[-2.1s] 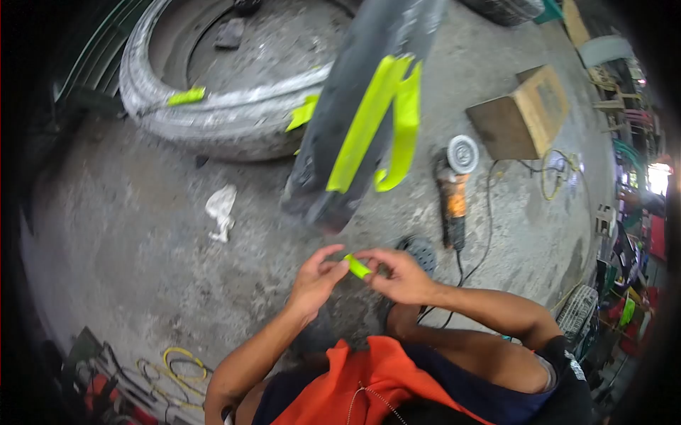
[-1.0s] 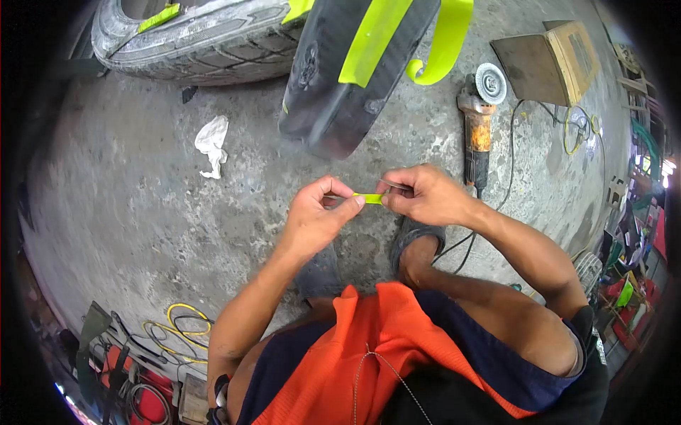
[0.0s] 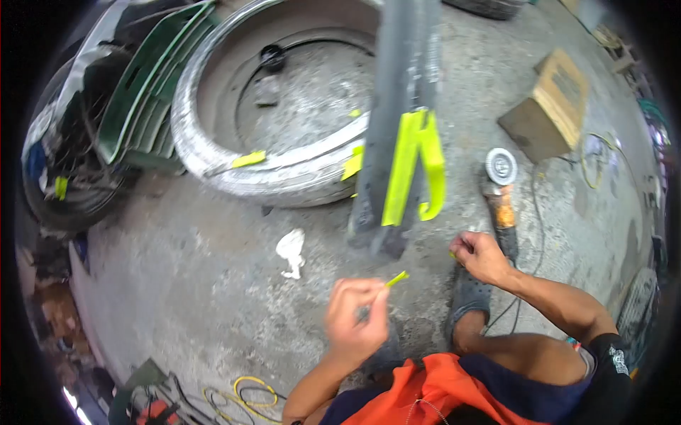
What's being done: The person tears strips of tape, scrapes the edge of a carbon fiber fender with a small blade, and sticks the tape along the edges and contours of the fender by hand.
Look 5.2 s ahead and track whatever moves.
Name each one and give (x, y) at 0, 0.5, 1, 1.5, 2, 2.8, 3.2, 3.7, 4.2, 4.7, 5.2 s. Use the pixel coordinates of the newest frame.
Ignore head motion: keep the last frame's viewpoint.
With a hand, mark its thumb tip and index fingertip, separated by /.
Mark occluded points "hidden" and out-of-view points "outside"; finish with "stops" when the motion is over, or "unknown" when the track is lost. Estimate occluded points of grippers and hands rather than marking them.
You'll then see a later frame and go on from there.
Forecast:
short neon green tape strip: (396, 279) (408, 271) (404, 267) (405, 267) (411, 280) (397, 243) (396, 239) (486, 196) (408, 239) (408, 245) (408, 245)
small metal blade: (442, 281) (443, 285) (462, 267) (475, 242) (489, 276) (455, 235) (451, 235) (509, 259) (509, 125) (510, 110) (510, 93)
left hand: (382, 291)/(376, 298) (369, 298)/(358, 285) (373, 306)/(374, 277) (395, 307)/(390, 277) (398, 296)/(394, 284) (396, 252)/(386, 247) (397, 246)/(386, 247) (393, 250)/(383, 255) (382, 274)/(372, 268) (347, 329)/(330, 337) (242, 175)/(247, 148)
right hand: (461, 247)/(458, 246) (458, 276)/(432, 253) (461, 277)/(453, 254) (429, 259)/(427, 249) (443, 273)/(445, 268) (422, 239)/(418, 231) (422, 238)/(418, 229) (478, 228)/(482, 201) (500, 121)/(480, 121) (483, 89)/(467, 91) (488, 99)/(476, 87)

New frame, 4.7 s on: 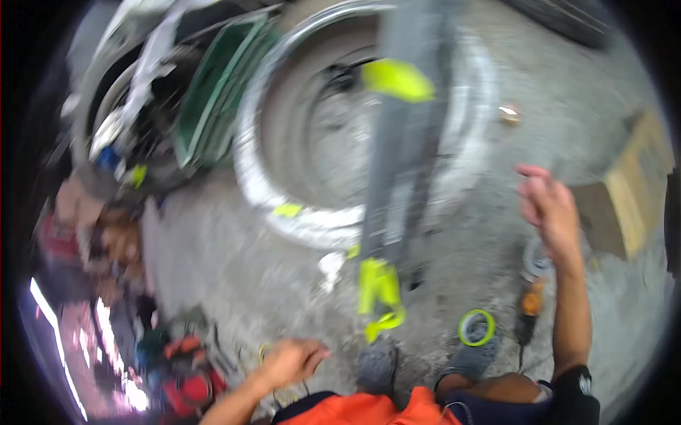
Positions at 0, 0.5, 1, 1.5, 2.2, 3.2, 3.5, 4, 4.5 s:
small metal blade: (551, 222) (555, 205) hidden hidden (541, 96) (542, 98) (545, 98) (542, 101) (541, 102)
small brush with green-taped handle: (285, 210) (289, 208) (387, 395) (545, 248) (527, 106) stops
left hand: (328, 357)/(317, 356) (278, 226)/(281, 207) (393, 384)/(388, 382) (477, 320)/(482, 306) (381, 357)/(363, 338) (384, 354)/(365, 336) (386, 354)/(369, 337) stops
right hand: (535, 178)/(519, 171) (522, 209)/(517, 184) (475, 383)/(482, 334) (551, 255)/(558, 237) (532, 101)/(541, 103) (529, 103)/(539, 105) (527, 105)/(537, 106) stops

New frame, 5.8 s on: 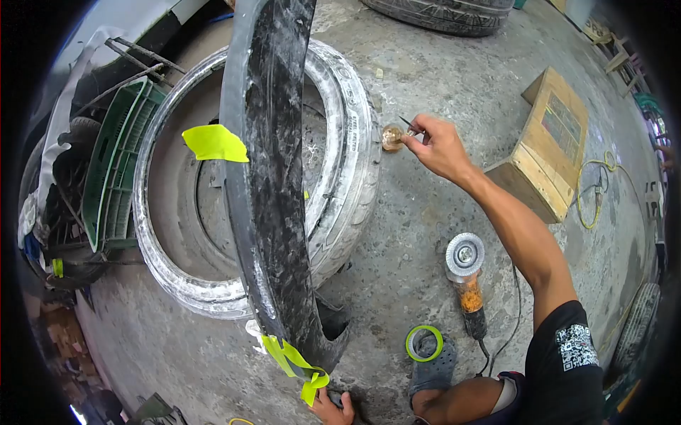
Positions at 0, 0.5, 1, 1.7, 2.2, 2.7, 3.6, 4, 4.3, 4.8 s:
small metal blade: (409, 124) (414, 113) (409, 119) (415, 114) (411, 116) (409, 117) (410, 194) (397, 193) (404, 192) (396, 202)
small brush with green-taped handle: (403, 137) (399, 136) (403, 141) (398, 147) (403, 143) (396, 148) (405, 178) (401, 167) (402, 168) (399, 176)
right hand: (404, 136)/(412, 126) (404, 132)/(415, 128) (403, 137)/(413, 131) (405, 136)/(417, 133) (403, 136)/(415, 131) (402, 134)/(416, 130) (411, 197)/(412, 188) (408, 202)/(405, 190) (412, 201)/(407, 188) (412, 205)/(407, 198)

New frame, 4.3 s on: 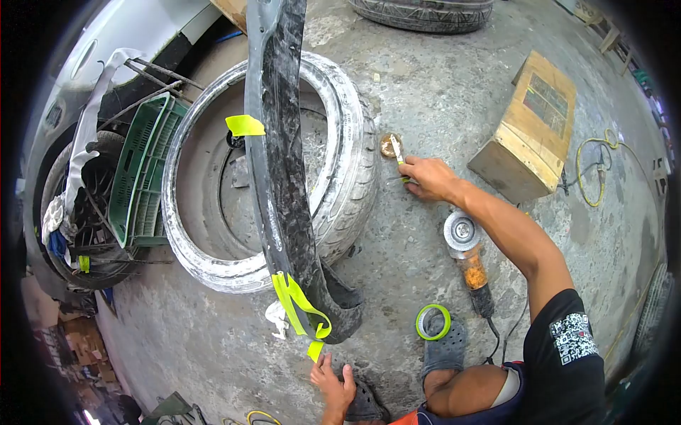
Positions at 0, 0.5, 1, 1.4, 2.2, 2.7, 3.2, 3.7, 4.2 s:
small metal blade: (402, 178) (396, 188) (391, 198) (392, 195) (417, 305) (435, 332) (432, 344) hidden hidden
small brush with green-taped handle: (399, 157) (396, 164) (394, 170) (394, 173) hidden hidden hidden hidden hidden
left hand: (349, 367)/(328, 356) (351, 368)/(333, 355) (350, 366)/(334, 355) (341, 370)/(328, 359) (283, 358)/(277, 359) (270, 327)/(272, 328) (307, 332)/(300, 320) (316, 324)/(300, 309) (312, 321)/(291, 305)
right hand: (411, 185)/(404, 175) (410, 189)/(404, 182) (405, 195)/(393, 189) (408, 198)/(397, 188) (420, 310)/(424, 303) (435, 341)/(445, 336) (431, 350)/(443, 346) (432, 344)/(441, 340) (436, 342)/(445, 337)

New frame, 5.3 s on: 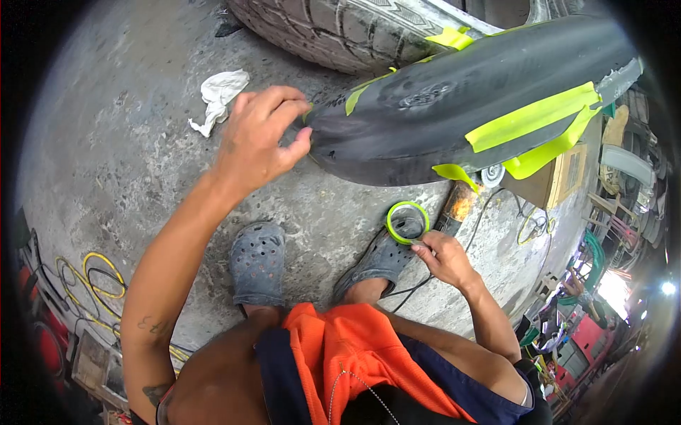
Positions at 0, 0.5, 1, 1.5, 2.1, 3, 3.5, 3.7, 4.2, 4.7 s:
left hand: (303, 132)/(305, 108) (353, 106)/(331, 87) (404, 118)/(369, 40) (408, 102)/(381, 30) (397, 60)/(412, 50) (402, 90)/(438, 76) (400, 79)/(407, 44) (340, 77)/(345, 59) (288, 162)/(293, 154) (537, 194)/(489, 73)
right hand: (415, 249)/(425, 248) (414, 253)/(426, 250) (410, 256)/(415, 243) (411, 253)/(415, 244) (413, 250)/(415, 242) (415, 250)/(416, 240) (415, 251)/(416, 241) (420, 249)/(419, 239) (425, 241)/(424, 226) (425, 240)/(422, 228)

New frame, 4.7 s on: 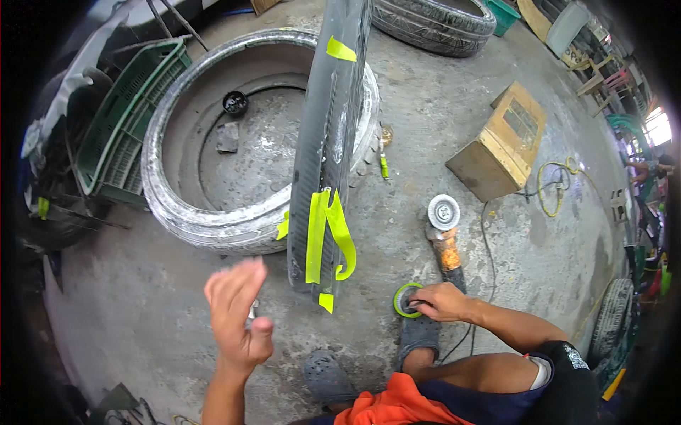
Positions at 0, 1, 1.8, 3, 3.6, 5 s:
small metal blade: (415, 305) hidden (375, 122) (449, 251) (505, 148) (447, 101)
long curled neon green tape strip: (343, 236) (343, 236) (343, 236) hidden (322, 185) (402, 285)
left hand: (281, 317)/(267, 275) (319, 284)/(302, 256) (211, 339)/(203, 348) (338, 246)/(345, 238) (282, 190)/(279, 169) (344, 323)/(370, 282)
right hand: (418, 308)/(412, 301) (438, 178)/(420, 149) (418, 150)/(382, 126) (454, 267)/(442, 261) (508, 152)/(506, 140) (451, 310)/(432, 235)

